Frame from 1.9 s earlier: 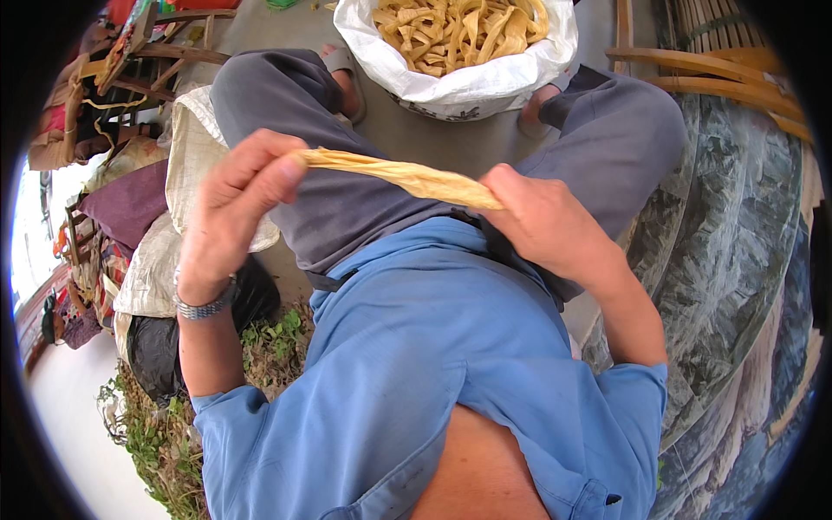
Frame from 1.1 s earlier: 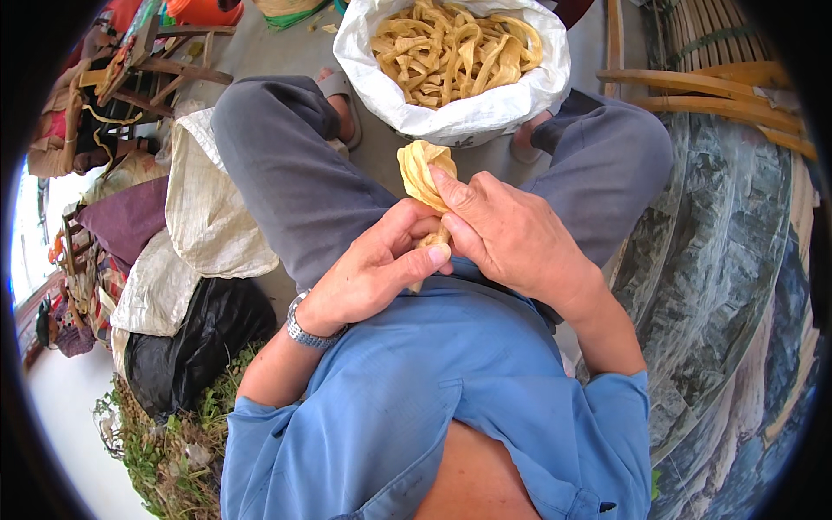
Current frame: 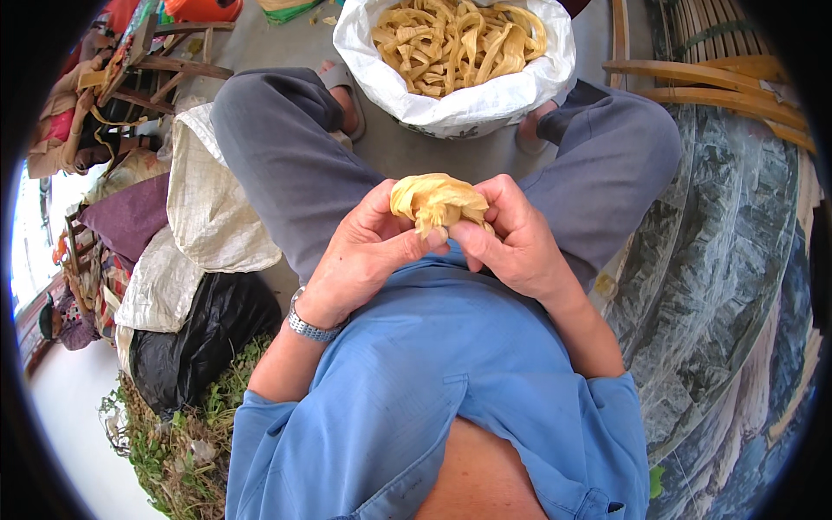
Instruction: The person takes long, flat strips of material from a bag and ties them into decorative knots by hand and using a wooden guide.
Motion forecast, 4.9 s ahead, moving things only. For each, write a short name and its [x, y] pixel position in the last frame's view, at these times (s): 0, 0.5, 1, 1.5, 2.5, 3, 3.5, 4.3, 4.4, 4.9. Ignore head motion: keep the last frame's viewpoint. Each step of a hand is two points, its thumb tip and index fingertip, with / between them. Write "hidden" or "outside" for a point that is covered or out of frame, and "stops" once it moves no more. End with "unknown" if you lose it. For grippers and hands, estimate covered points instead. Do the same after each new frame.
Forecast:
yellow flat strip (shorter): [438, 201] [463, 235] [462, 233] [454, 241] [463, 241] [468, 211] [454, 235] [420, 273] [418, 252] [438, 43]
left hand: [432, 236]/[436, 188] [431, 263]/[444, 241] [426, 246]/[436, 226] [407, 264]/[414, 252] [450, 244]/[445, 243] [442, 219]/[429, 220] [442, 242]/[436, 227] [420, 300]/[381, 289] [417, 285]/[382, 275] [412, 50]/[417, 52]
right hand: [456, 231]/[459, 205] [462, 246]/[453, 237] [483, 234]/[464, 216] [509, 231]/[493, 221] [471, 256]/[469, 218] [496, 224]/[523, 209] [497, 229]/[495, 217] [471, 277]/[491, 262] [467, 266]/[487, 249] [486, 63]/[488, 44]

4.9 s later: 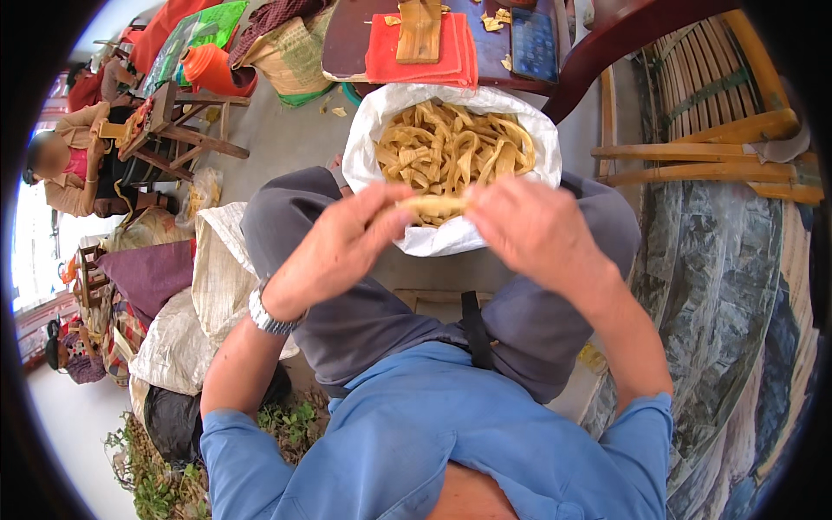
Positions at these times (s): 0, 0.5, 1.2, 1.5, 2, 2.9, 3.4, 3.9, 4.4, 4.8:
yellow flat strip (shorter): [433, 207] [429, 43] [420, 28] [426, 25] [426, 20] [395, 24] [426, 69] [422, 27] [408, 44] [423, 35]
left hand: [411, 220]/[415, 211] [405, 48]/[409, 37] [401, 29]/[400, 23] [405, 24]/[408, 24] [408, 13]/[416, 14] [384, 22]/[389, 29] [423, 40]/[432, 64] [406, 23]/[406, 28] [395, 38]/[390, 39] [418, 42]/[434, 47]
right hand: [473, 225]/[475, 207] [464, 53]/[465, 40] [448, 42]/[449, 25] [448, 31]/[454, 12] [451, 31]/[455, 19] [449, 48]/[450, 43] [448, 77]/[444, 46] [444, 33]/[443, 22] [462, 56]/[458, 55] [497, 12]/outside

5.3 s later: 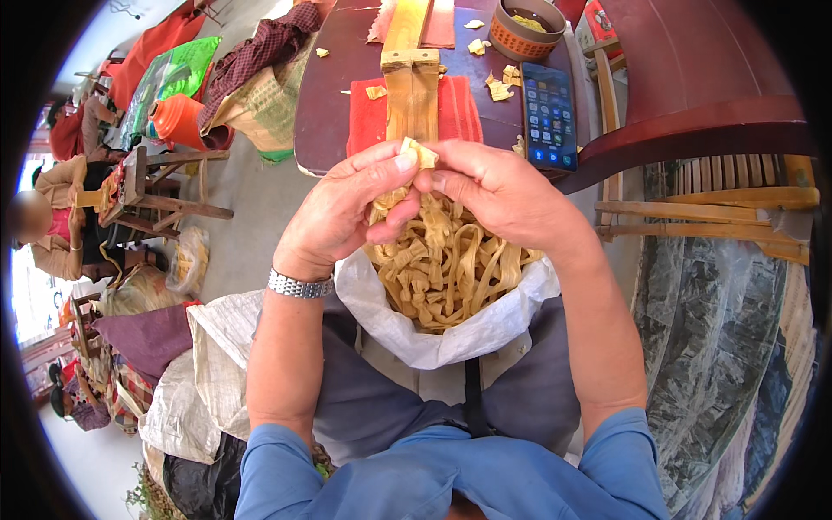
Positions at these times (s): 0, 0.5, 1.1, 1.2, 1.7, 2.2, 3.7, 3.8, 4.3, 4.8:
yellow flat strip (shorter): [413, 160] [426, 145] [418, 142] [418, 152] [377, 150] [367, 135] [427, 170] [438, 172] [448, 183] [440, 206]
small yellow strip offcut: hidden hidden hidden hidden [504, 86] [510, 68] stops
left hand: [404, 158]/[428, 179] [413, 139]/[438, 144] [407, 146]/[432, 156] [411, 152]/[436, 163] [377, 138]/[404, 151] [360, 110]/[370, 90] [404, 152]/[414, 146] [409, 158]/[418, 147] [430, 186]/[430, 145] [441, 220]/[457, 154]
right hand: [436, 188]/[414, 151] [442, 157]/[412, 150] [492, 92]/[486, 59] [456, 153]/[449, 83] [508, 74]/[507, 59] [404, 184]/[402, 161] [443, 162]/[427, 165] [441, 175]/[435, 181] [460, 213]/[464, 207] [455, 206]/[458, 208]

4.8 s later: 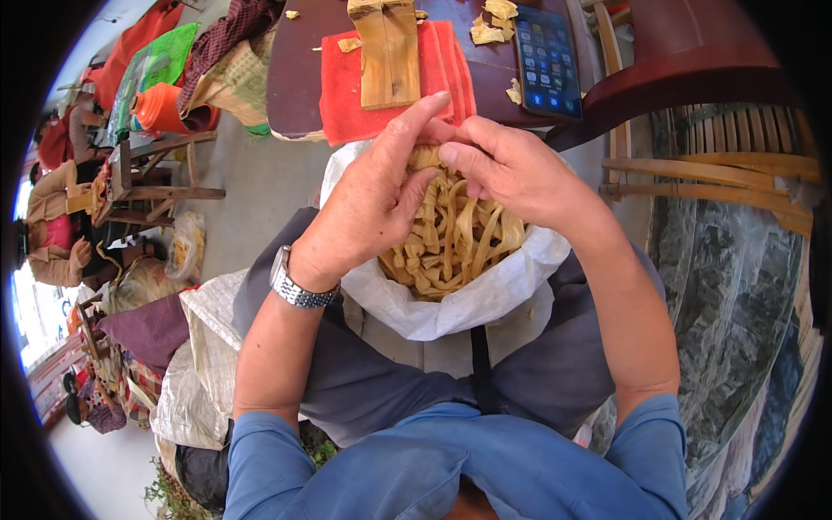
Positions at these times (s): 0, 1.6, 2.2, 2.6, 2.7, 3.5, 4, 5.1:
yellow flat strip (shorter): [426, 159] [408, 180] [427, 151] [423, 142] [423, 141] [422, 141] [416, 177] [428, 195]
left hand: [428, 174]/[441, 98] [402, 158]/[437, 161] [398, 138]/[441, 133] [402, 142]/[422, 131] [406, 132]/[439, 122] [415, 128]/[439, 133] [407, 142]/[433, 165] [429, 186]/[441, 177]
right hand: [443, 157]/[449, 161] [464, 164]/[470, 178] [441, 171]/[438, 211] [440, 155]/[439, 195] [447, 149]/[442, 200] [444, 153]/[453, 194] [405, 234]/[436, 229] [494, 224]/[495, 218]

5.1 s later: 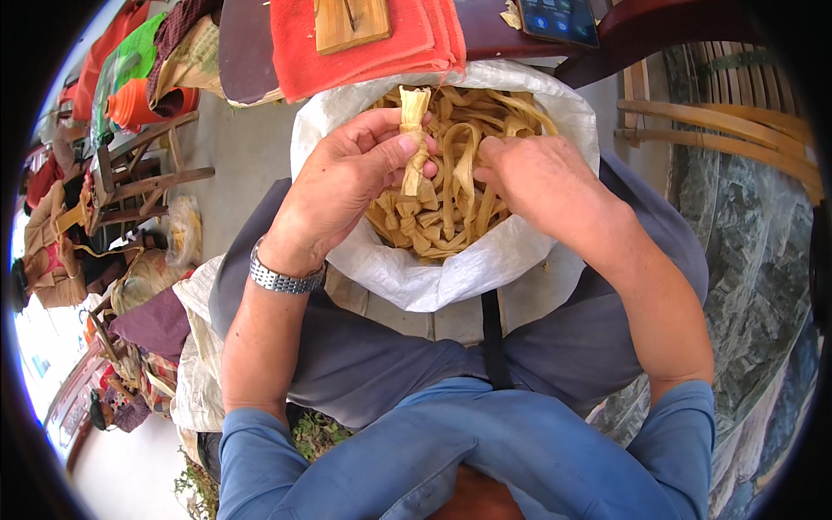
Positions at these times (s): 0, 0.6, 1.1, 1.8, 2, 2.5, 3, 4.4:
yellow flat strip (shorter): [415, 146] [447, 178] outside outside stops
long yellow flat strip: hidden hidden hidden hidden hidden [494, 160] [503, 214] outside
left hand: [412, 134]/[429, 123] [439, 171]/[448, 148] outside outside [223, 157]/[219, 141] [244, 294]/[238, 286] [244, 285]/[238, 280] unknown
right hand: [499, 174]/[499, 166] [484, 180]/[492, 170] [485, 193]/[494, 180] [468, 203]/[486, 188] [476, 169]/[481, 157] [495, 128]/[495, 116] [528, 185]/[516, 183] [637, 159]/[644, 136]

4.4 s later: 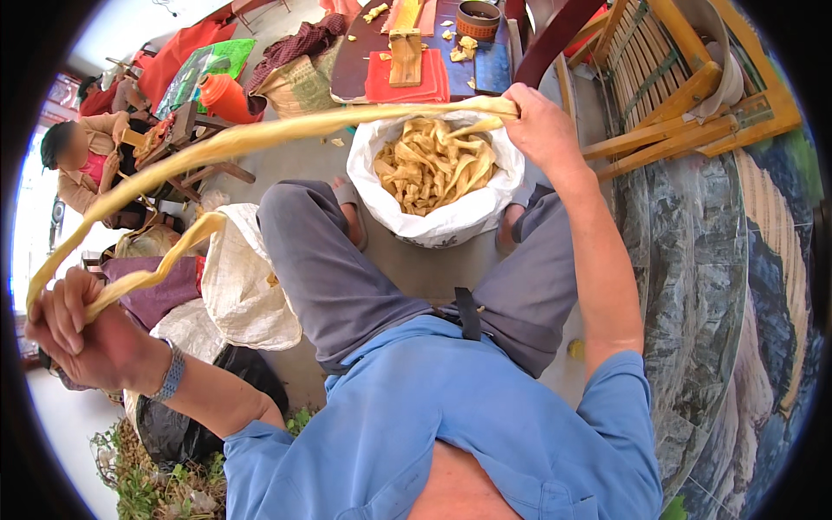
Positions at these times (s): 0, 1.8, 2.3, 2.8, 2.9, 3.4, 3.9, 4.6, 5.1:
long yellow flat strip: [260, 133] [532, 144] [459, 240] [417, 192] [415, 195] [428, 221] [430, 251] [438, 240] [424, 241]
left hand: [35, 326]/[44, 330] [360, 268]/[366, 249] [463, 259]/[474, 265] [414, 193]/[436, 203] [410, 190]/[434, 197] [433, 224]/[451, 225] [418, 264]/[424, 255] [425, 245]/[432, 236] [429, 263]/[416, 247]

